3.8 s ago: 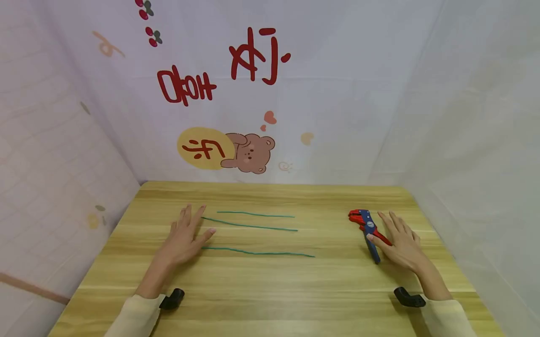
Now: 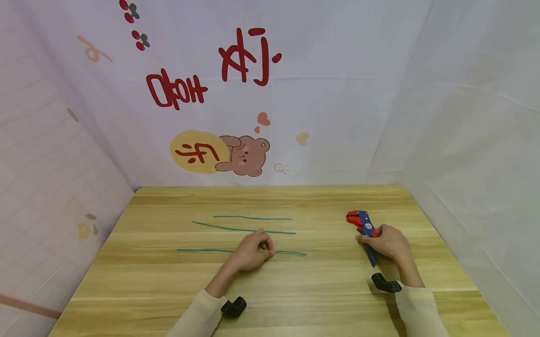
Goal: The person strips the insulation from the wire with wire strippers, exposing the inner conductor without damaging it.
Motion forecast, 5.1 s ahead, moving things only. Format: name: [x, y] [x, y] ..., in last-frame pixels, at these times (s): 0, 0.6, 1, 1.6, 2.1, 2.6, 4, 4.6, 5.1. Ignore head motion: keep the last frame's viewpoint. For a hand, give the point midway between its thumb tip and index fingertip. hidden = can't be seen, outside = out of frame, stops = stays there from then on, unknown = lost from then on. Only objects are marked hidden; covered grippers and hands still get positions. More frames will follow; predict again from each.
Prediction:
red and blue wire stripper: [370, 231] [374, 237] [374, 236] [367, 235] [358, 229] [353, 226] [338, 228] [335, 226] [335, 224]
long green wire: [240, 251] [235, 249] [235, 251] [234, 249] [232, 249] [233, 247] [227, 249] [232, 244] [236, 240]
left hand: [272, 255] [271, 252] [273, 252] [275, 254] [274, 255] [274, 254] [268, 250] [271, 242] [273, 236]
right hand: [370, 243] [372, 248] [369, 246] [362, 241] [351, 233] [347, 223] [331, 237] [323, 232] [321, 235]

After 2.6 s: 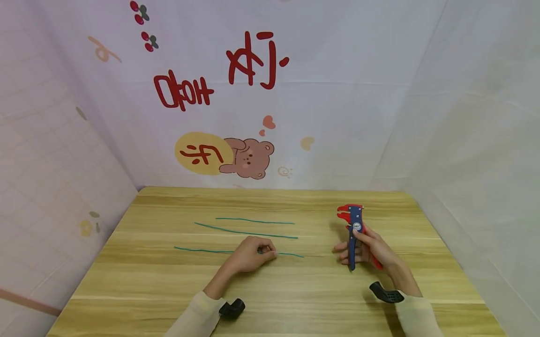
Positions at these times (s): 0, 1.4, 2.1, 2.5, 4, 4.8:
red and blue wire stripper: [357, 232] [341, 233] [339, 231] [339, 230] [327, 222] [326, 219]
long green wire: [238, 252] [231, 252] [231, 248] [233, 245] [232, 228] [229, 222]
left hand: [276, 258] [270, 254] [274, 246] [276, 239] [276, 220] [279, 210]
right hand: [351, 228] [334, 243] [326, 237] [324, 241] [310, 233] [310, 233]

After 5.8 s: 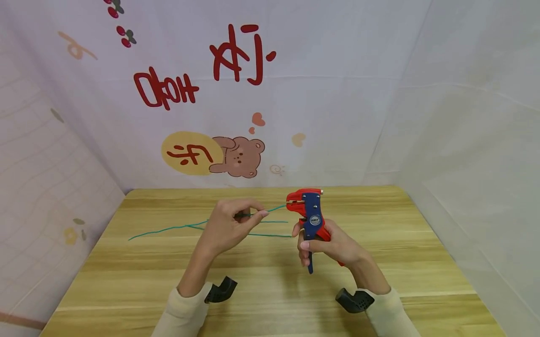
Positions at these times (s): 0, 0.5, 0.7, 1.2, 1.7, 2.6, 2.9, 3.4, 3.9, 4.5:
red and blue wire stripper: [315, 226] [313, 227] [312, 227] [311, 228] [310, 229] [308, 231] [307, 231] stops
right hand: [299, 243] [298, 246] [298, 247] [297, 249] [297, 252] [297, 252] [296, 252] [291, 250] stops

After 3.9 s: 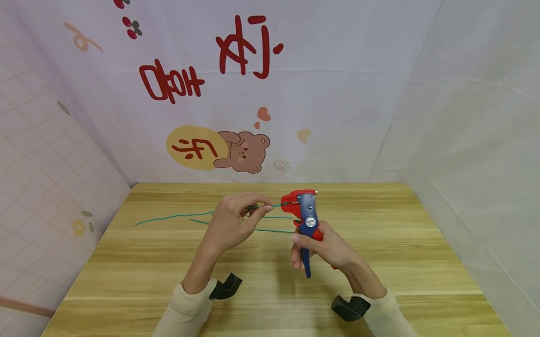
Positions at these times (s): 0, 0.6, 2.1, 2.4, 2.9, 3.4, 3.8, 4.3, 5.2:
long green wire: [216, 212] [214, 211] [209, 218] [209, 218] [206, 217] [206, 216] [208, 215] [212, 214] [213, 213]
left hand: [271, 209] [270, 209] [268, 211] [269, 210] [268, 210] [265, 212] [264, 212] stops

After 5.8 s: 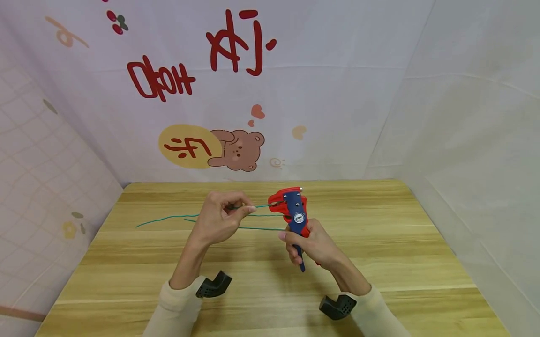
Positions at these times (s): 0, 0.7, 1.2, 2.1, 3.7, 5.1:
red and blue wire stripper: [298, 223] [298, 223] [298, 223] [298, 225] hidden [340, 206]
long green wire: [205, 213] [205, 214] [207, 213] [205, 216] hidden [206, 231]

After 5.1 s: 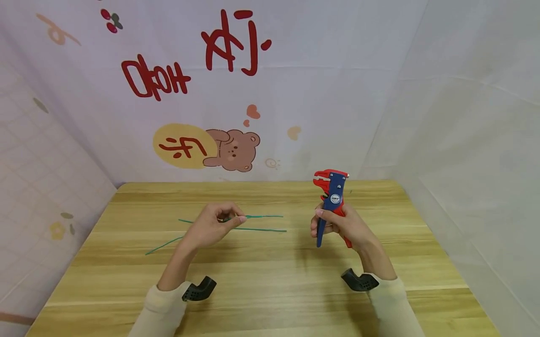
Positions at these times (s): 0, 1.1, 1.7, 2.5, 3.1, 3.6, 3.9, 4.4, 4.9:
long green wire: [201, 230] [208, 239] [208, 240] stops
left hand: [243, 223] [254, 232] [258, 234] [263, 241] [261, 234] [260, 228] [264, 229] [266, 232] [261, 231]

